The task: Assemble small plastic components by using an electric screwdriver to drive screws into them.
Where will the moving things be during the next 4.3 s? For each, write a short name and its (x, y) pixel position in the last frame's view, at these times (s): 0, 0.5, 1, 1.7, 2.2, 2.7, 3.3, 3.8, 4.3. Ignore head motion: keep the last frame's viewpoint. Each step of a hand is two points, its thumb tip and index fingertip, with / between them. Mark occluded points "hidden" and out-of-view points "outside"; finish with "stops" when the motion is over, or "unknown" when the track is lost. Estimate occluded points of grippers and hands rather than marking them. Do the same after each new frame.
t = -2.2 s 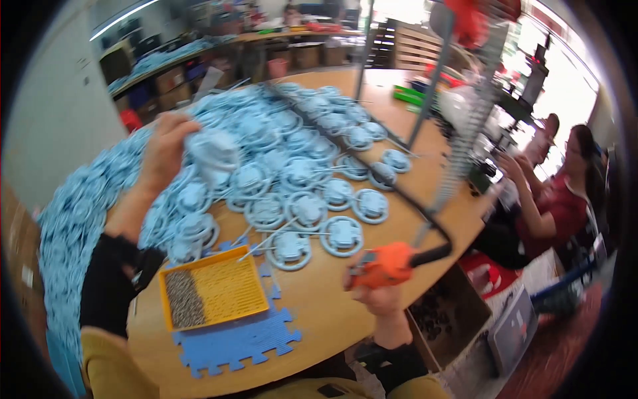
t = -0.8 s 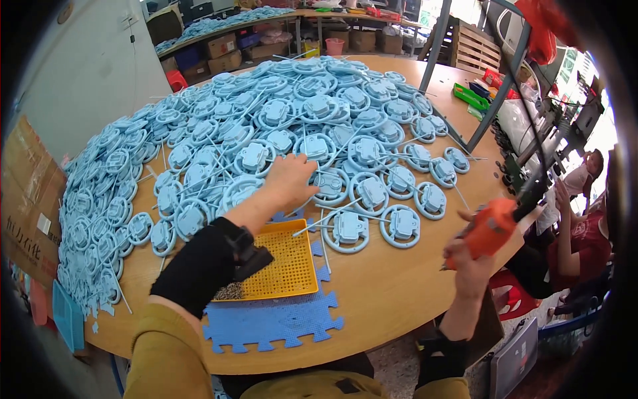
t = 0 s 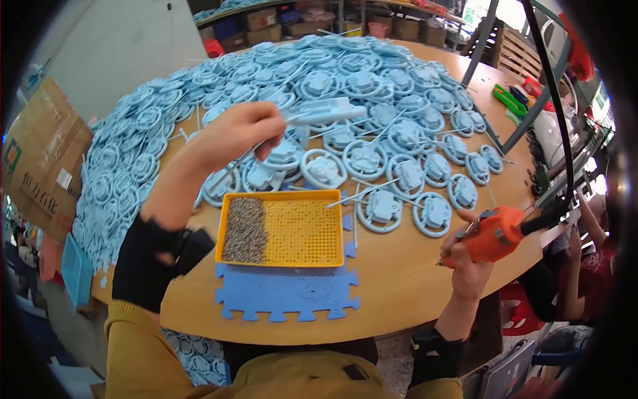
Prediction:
orange electric screwdriver: (488, 236) (414, 193) (419, 189) (397, 188) (393, 191) (389, 204) (441, 206) (395, 189) (442, 199)
light blue plastic wheel with rod: (324, 112) (229, 305) (233, 294) stops
light blue plastic wheel with rod: hidden hidden hidden hidden hidden hidden (223, 201) (265, 307) (268, 305)
left hand: (280, 126)/(274, 140) (205, 321)/(200, 319) (258, 141)/(281, 116) (195, 151)/(194, 166) (236, 172)/(239, 161) (306, 172)/(327, 161) (196, 196)/(213, 175) (256, 293)/(262, 277) (357, 196)/(349, 185)
right hand: (457, 238)/(466, 210) (369, 210)/(372, 178) (377, 200)/(383, 174) (357, 204)/(377, 188) (366, 220)/(382, 187) (364, 239)/(382, 206) (391, 223)/(395, 196) (371, 200)/(366, 174) (423, 211)/(413, 177)

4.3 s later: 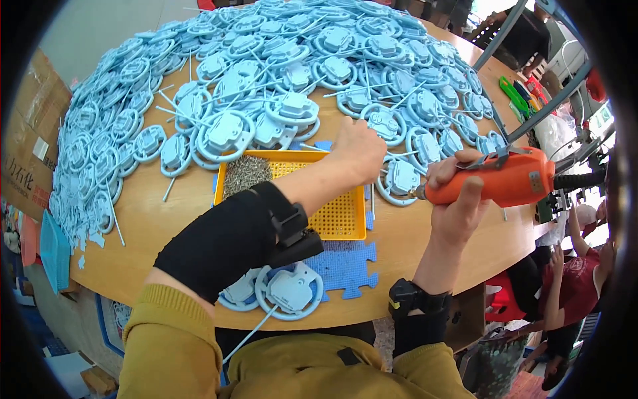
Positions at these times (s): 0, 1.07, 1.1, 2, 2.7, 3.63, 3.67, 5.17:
orange electric screwdriver: (493, 179) (436, 142) (431, 143) (445, 192) (371, 235) (412, 154) (411, 154) (383, 236)
light blue plastic wheel with rod: (239, 287) (239, 287) (239, 287) (239, 287) (239, 287) (261, 276) (261, 275) (231, 277)
light blue plastic wheel with rod: (289, 287) (289, 287) (289, 287) (307, 270) (312, 269) (332, 273) stops
light blue plastic wheel with rod: (401, 180) (262, 87) (260, 105) (236, 117) stops
left hand: (377, 166)/(369, 153) (248, 96)/(249, 82) (243, 116)/(246, 101) (313, 291)/(301, 252) (313, 288)/(303, 252) (277, 294)/(250, 258) (279, 294)/(252, 257) (243, 292)/(213, 259)
right hand: (480, 188)/(460, 152) (410, 151)/(395, 129) (402, 149)/(390, 129) (481, 213)/(409, 153) (324, 273)/(322, 228) (401, 165)/(381, 141) (399, 163)/(380, 141) (371, 279)/(337, 204)

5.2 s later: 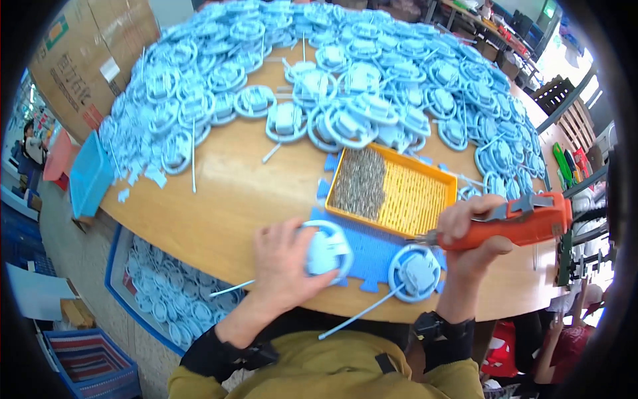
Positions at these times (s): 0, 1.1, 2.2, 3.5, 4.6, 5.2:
orange electric screwdriver: (508, 222) (506, 183) (450, 205) (508, 216) (541, 240) (540, 225)
light blue plastic wheel with rod: (324, 251) (242, 200) (242, 200) hidden hidden hidden
light blue plastic wheel with rod: (414, 272) (414, 272) (414, 272) (315, 273) hidden hidden
light blue plastic wheel with rod: (371, 108) (353, 220) (358, 251) hidden hidden hidden
left hand: (329, 269)/(314, 228) (348, 236)/(342, 189) (364, 266)/(353, 230) (316, 306)/(335, 279) (340, 109)/(338, 75) (334, 104)/(335, 99)
right hand: (505, 247)/(472, 199) (495, 186)/(479, 170) (418, 238)/(398, 208) (487, 210)/(454, 166) (523, 246)/(505, 209) (532, 240)/(516, 211)

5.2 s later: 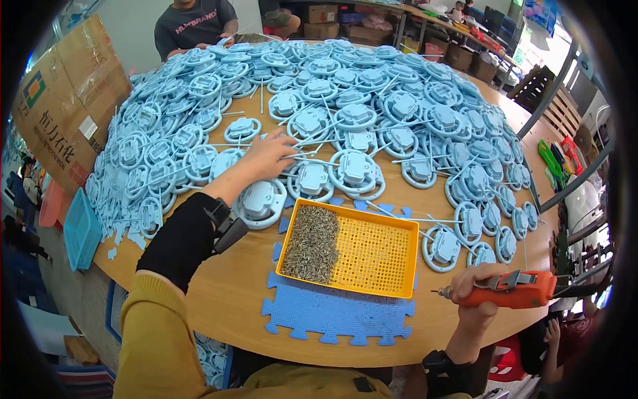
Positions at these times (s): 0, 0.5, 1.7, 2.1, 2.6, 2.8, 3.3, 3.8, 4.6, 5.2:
orange electric screwdriver: (506, 289) (498, 288) (458, 242) (472, 254) (401, 339) (394, 339) (471, 267) (460, 245) (405, 336) (458, 301)
light blue plastic wheel with rod: hidden hidden (234, 331) (274, 335) (334, 321) (334, 322) (219, 356) hidden hidden hidden
light blue plastic wheel with rod: hidden hidden (234, 269) (234, 269) (234, 269) (234, 269) (234, 269) (234, 271) (339, 318) (277, 344)
left hand: (293, 165)/(295, 158) (335, 149)/(333, 148) (214, 339)/(204, 315) (285, 354)/(279, 323) (345, 335)/(330, 305) (347, 336)/(331, 306) (233, 360)/(218, 329) (242, 278)/(219, 252) (345, 332)/(334, 301) (277, 357)/(269, 324)
right hand: (491, 312)/(481, 273) (482, 314)/(475, 278) (447, 252)/(432, 228) (463, 265)/(441, 231) (394, 373)/(370, 309) (378, 370)/(362, 311) (474, 280)/(449, 242) (449, 250)/(436, 228) (404, 367)/(379, 304) (450, 318)/(424, 273)

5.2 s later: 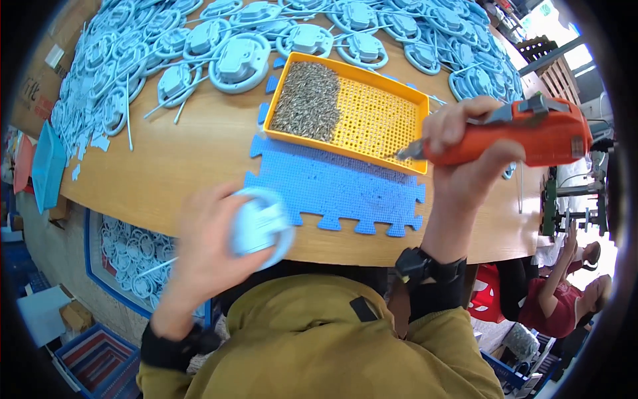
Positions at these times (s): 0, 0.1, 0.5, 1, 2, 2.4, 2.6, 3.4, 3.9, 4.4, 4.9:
orange electric screwdriver: (510, 134) (506, 115) (488, 96) (486, 97) (459, 145) (490, 100) (481, 92) (505, 138) (443, 146) (501, 135) (486, 105)
light blue plastic wheel with rod: (239, 61) (239, 61) (239, 61) (268, 122) (332, 198) hidden hidden hidden hidden hidden hidden
light blue plastic wheel with rod: (259, 227) (189, 246) hidden hidden hidden hidden hidden hidden hidden hidden hidden
light blue plastic wheel with rod: hidden hidden hidden (233, 78) (233, 78) (233, 78) (233, 78) (323, 192) (324, 191) (179, 246) hidden
left hand: (259, 250)/(247, 198) (197, 261)/(182, 204) (216, 82)/(228, 30) (262, 156)/(267, 90) (340, 217)/(327, 176) (188, 211)/(179, 154) (226, 100)/(218, 59) (335, 212)/(323, 168) (337, 208)/(324, 165) (199, 219)/(183, 174) (168, 95)/(177, 70)
right hand: (509, 151)/(460, 104) (507, 122)/(468, 89) (484, 99)/(453, 78) (483, 101)/(451, 81) (439, 183)/(389, 138) (486, 104)/(450, 80) (474, 95)/(441, 75) (545, 173)/(465, 97) (418, 189)/(372, 133) (507, 152)/(463, 110) (479, 106)/(453, 86)

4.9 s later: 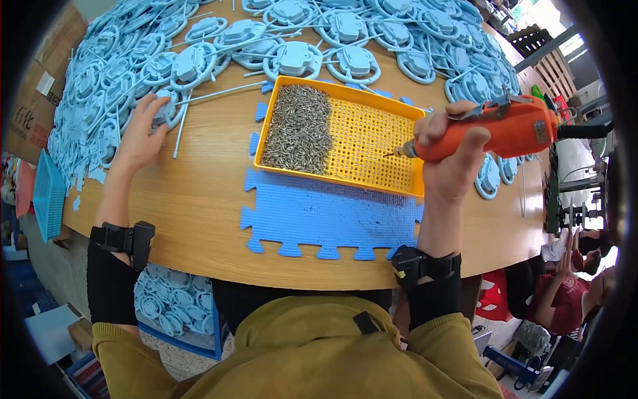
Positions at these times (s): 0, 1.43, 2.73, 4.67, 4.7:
orange electric screwdriver: (488, 130) (399, 222) (518, 134) (458, 208) (447, 212)
light blue plastic wheel with rod: (165, 110) (323, 236) hidden hidden hidden
light blue plastic wheel with rod: (193, 66) (193, 66) (159, 100) (150, 237) (150, 237)
left hand: (160, 126)/(166, 99) (333, 245)/(325, 184) (252, 85)/(250, 57) (322, 244)/(302, 203) (323, 243)/(301, 203)
right hand: (481, 134)/(453, 108) (316, 278)/(323, 198) (526, 163)/(484, 117) (491, 275)/(390, 168) (470, 284)/(376, 175)

